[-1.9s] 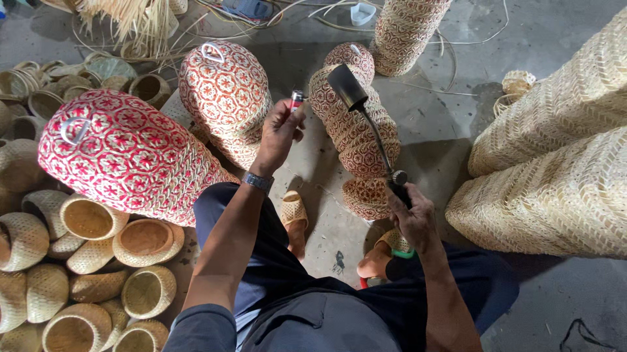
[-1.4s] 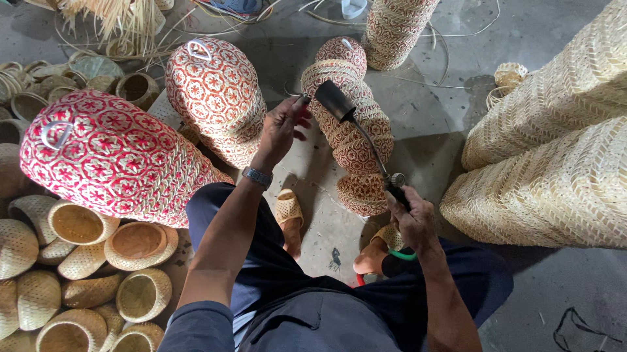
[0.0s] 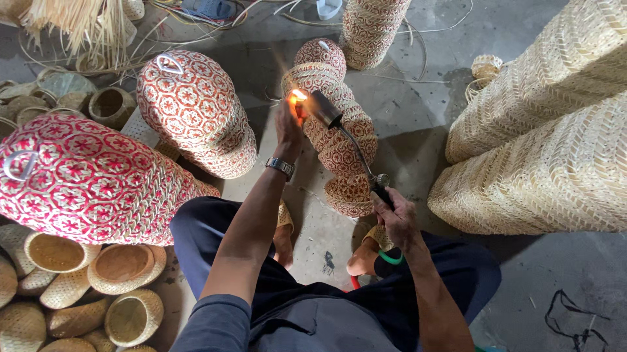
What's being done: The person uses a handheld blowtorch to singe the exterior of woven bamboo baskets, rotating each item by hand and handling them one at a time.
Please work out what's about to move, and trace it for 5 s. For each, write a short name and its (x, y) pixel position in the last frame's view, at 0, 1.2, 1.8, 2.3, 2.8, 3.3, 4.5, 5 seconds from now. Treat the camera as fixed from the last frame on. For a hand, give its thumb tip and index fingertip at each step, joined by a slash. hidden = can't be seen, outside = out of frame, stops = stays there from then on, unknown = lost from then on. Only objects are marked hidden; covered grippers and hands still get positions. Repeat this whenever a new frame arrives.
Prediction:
handheld gas blowtorch: (355, 149) (385, 131) (389, 137) (362, 145) (354, 132) (314, 127) (312, 124) (323, 121)
small red lighter: (297, 108) (335, 167) hidden hidden (348, 210) (348, 210) hidden hidden
green gas hose: (391, 259) (392, 251) outside outside outside (343, 223) (346, 210) (349, 217)
left hand: (284, 99)/(298, 106) (332, 171)/(338, 173) (366, 182)/(373, 185) (366, 186)/(374, 194) (372, 169)/(377, 170) (327, 172)/(331, 172) (327, 161)/(331, 165) (334, 166)/(335, 169)
right hand: (375, 197)/(372, 196) (385, 179)/(385, 182) (383, 182)/(385, 181) (381, 194)/(375, 188) (387, 193)/(383, 180) (374, 201)/(377, 202) (378, 184)/(379, 184) (413, 201)/(411, 199)

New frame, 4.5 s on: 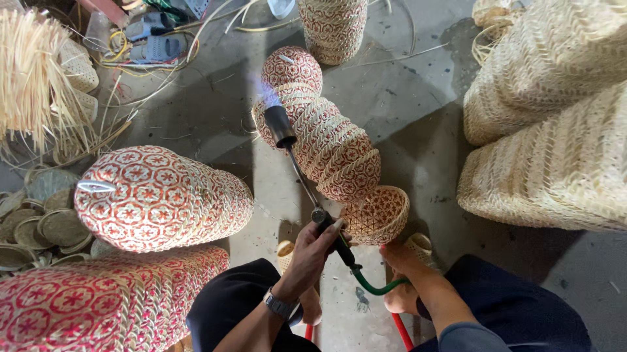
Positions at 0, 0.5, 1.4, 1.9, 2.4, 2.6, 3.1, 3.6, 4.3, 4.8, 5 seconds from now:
handheld gas blowtorch: (302, 180) (313, 176) (308, 201) (324, 179) (363, 162) (368, 174) (373, 179) (374, 181) (374, 180) (374, 180) (376, 185)
green gas hose: (377, 288) (384, 294) outside outside outside outside outside outside outside outside outside
left hand: (334, 226)/(342, 224) (345, 231)/(348, 231) (339, 242)/(340, 228) (359, 235)/(363, 230) (395, 235)/(369, 230) (401, 250)/(389, 228) (396, 240)/(396, 233) (399, 241)/(391, 225) (397, 237)/(390, 221) (399, 242)/(391, 221) (387, 238)/(376, 218)
right hand: (408, 193)/(409, 191) (459, 211)/(455, 208) outside (574, 345)/(600, 326) (377, 224)/(377, 220) (380, 227)/(380, 228) (378, 230)/(385, 223) (378, 234)/(387, 227) (374, 236)/(382, 231) (376, 238)/(382, 230) (379, 241)/(381, 236)

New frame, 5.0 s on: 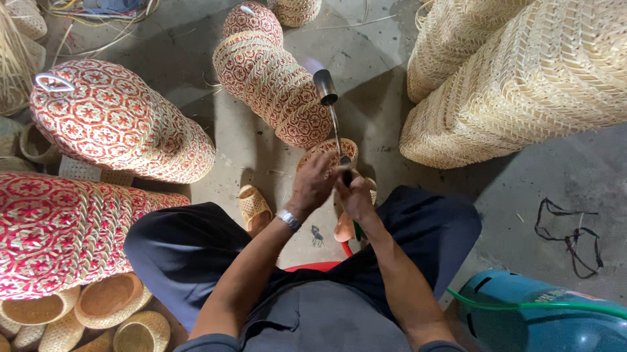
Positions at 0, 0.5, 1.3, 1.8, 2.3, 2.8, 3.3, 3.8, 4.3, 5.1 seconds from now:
handheld gas blowtorch: (336, 129) (347, 128) (351, 124) (340, 120) (343, 124) (344, 134) (349, 132) (348, 112) (331, 141) (344, 146)
red-patterned woven basket: (325, 155) (325, 163) (299, 164) (230, 123) (224, 120) (218, 97) (221, 93) (242, 108) (250, 107) (237, 95)
green gas hose: (534, 305) (521, 294) (379, 223) (409, 216) (415, 216) (414, 218) (416, 219) (425, 215) (422, 218) (421, 219)
left hand: (342, 171)/(334, 155) (309, 177)/(304, 178) (285, 184)/(287, 179) (191, 124)/(202, 137) (169, 133)/(180, 142) (174, 128)/(187, 111) (178, 123)/(191, 124) (207, 120)/(220, 126) (229, 123)/(239, 114) (199, 120)/(202, 112)
right hand: (336, 177)/(339, 176) (339, 173)/(346, 180) (360, 166)/(367, 171) (369, 160)/(378, 157) (378, 160)/(386, 162) (373, 167)/(378, 170) (379, 161)/(387, 170) (381, 140)/(395, 156) (363, 161)/(376, 160) (380, 166)/(379, 164)

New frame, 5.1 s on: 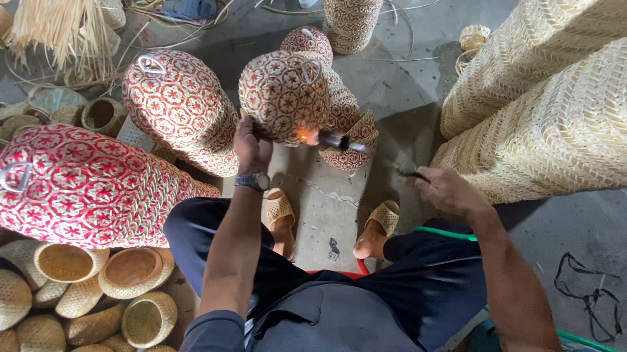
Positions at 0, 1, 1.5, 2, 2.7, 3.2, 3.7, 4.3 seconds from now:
handheld gas blowtorch: (380, 156) (406, 106) (392, 139) (376, 119) (401, 115) (396, 112) (384, 92) (406, 111)
red-patterned woven basket: (284, 98) (300, 108) (284, 95) (295, 109) (295, 111) (286, 104) (323, 126) (379, 186)
green gas hose: (446, 233) (465, 223) (460, 229) (455, 220) (461, 228) (464, 226) (418, 222) (444, 224)
left hand: (246, 115)/(250, 109) (255, 109)/(263, 101) (245, 108)/(251, 100) (271, 119)/(277, 109) (268, 119)/(271, 112) (307, 153)/(311, 146) (341, 177)/(347, 167) (329, 172)/(330, 155)
right hand: (413, 179)/(410, 177) (435, 139)/(450, 159) (428, 160)/(430, 172) (409, 147)/(404, 143) (426, 144)/(430, 154) (419, 142)/(422, 144) (382, 141)/(399, 140) (419, 161)/(427, 153)

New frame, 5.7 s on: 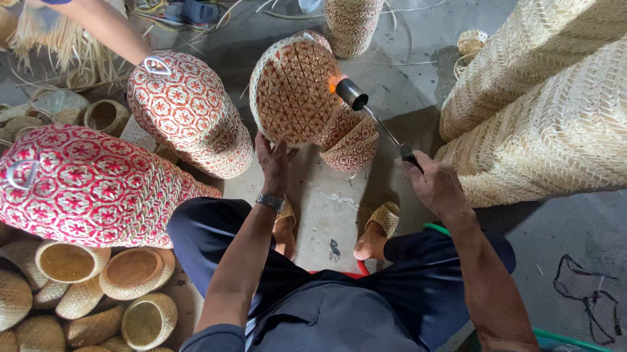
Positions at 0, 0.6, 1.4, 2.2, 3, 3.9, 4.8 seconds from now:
handheld gas blowtorch: (384, 128) (344, 133) (370, 123) (373, 150) (381, 135) (382, 141) (427, 88)
red-patterned woven basket: (295, 92) (325, 109) (316, 109) (308, 106) (295, 138) (281, 99) (165, 47)
green gas hose: (437, 228) (423, 232) (434, 230) (440, 238) (467, 230) (451, 233) (434, 228)
left hand: (282, 139)/(269, 124) (298, 142)/(301, 134) (292, 145)/(291, 130) (288, 143)/(282, 129) (268, 142)/(261, 119) (287, 148)/(275, 142) (128, 94)/(96, 80)
right hand: (405, 166)/(411, 160) (374, 161)/(380, 155) (394, 157)/(398, 147) (406, 177)/(407, 167) (424, 157)/(419, 155) (415, 172)/(411, 170) (438, 135)/(435, 145)

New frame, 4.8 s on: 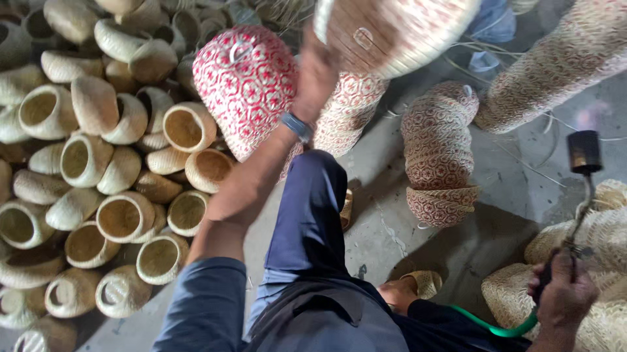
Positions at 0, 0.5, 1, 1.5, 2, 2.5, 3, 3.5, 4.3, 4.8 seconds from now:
handheld gas blowtorch: (585, 205) (577, 215) (567, 215) (581, 215) (562, 193) (558, 202) (543, 204) (488, 207) (507, 227) (503, 228)
red-patterned woven basket: (392, 29) (355, 19) (356, 61) (349, 63) stops
red-patterned woven basket: hidden hidden hidden hidden (451, 196) (423, 215) (402, 230) (420, 241) (412, 165) (395, 141)
red-patterned woven basket: (441, 207) (441, 207) (441, 207) (441, 207) (441, 207) (421, 228) (412, 245) (446, 248) (473, 213) (473, 213)
green gas hose: (495, 329) (492, 331) (492, 332) (504, 330) (505, 304) (516, 309) (502, 312) (444, 304) (502, 347) outside
left hand: (335, 46)/(322, 22) (328, 35)/(339, 0) (359, 80)/(345, 34) (358, 46)/(353, 22) (421, 193)/(424, 184) (412, 228)/(409, 220) (416, 256)/(404, 249) (438, 229)/(440, 240) (398, 130)/(386, 146) (352, 94)/(360, 98)
right hand: (564, 252)/(551, 258) (555, 263)/(541, 270) (548, 261)/(534, 271) (561, 261)/(551, 271) (542, 236)/(532, 244) (543, 242)/(536, 242) (531, 241)/(522, 244) (447, 240)/(477, 247) (524, 276)/(519, 295) (527, 279)/(521, 289)

